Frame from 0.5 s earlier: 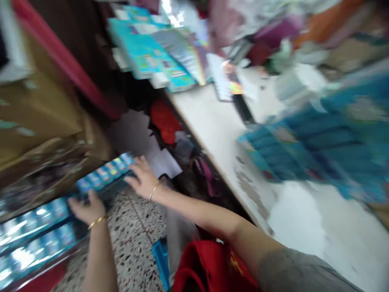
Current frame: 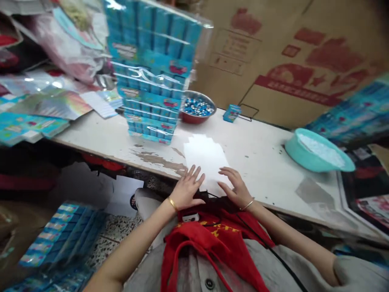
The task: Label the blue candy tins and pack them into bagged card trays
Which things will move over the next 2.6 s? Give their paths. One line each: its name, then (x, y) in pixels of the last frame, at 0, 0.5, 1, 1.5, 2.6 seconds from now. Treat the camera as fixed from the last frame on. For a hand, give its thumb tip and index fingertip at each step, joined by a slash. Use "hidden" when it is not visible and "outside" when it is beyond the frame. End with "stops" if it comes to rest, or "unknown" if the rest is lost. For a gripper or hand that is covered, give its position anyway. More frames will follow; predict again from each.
stack of white die-cut card blanks: (205, 162) (218, 162) (213, 163) (220, 149) (233, 168)
left hand: (204, 200)/(204, 176) (226, 187)/(227, 185) (212, 187)/(218, 171) (219, 183)/(221, 161) (231, 184)/(232, 184)
right hand: (218, 184)/(216, 174) (242, 192)/(241, 175) (245, 176)/(238, 179) (247, 160)/(249, 167) (265, 188)/(258, 188)

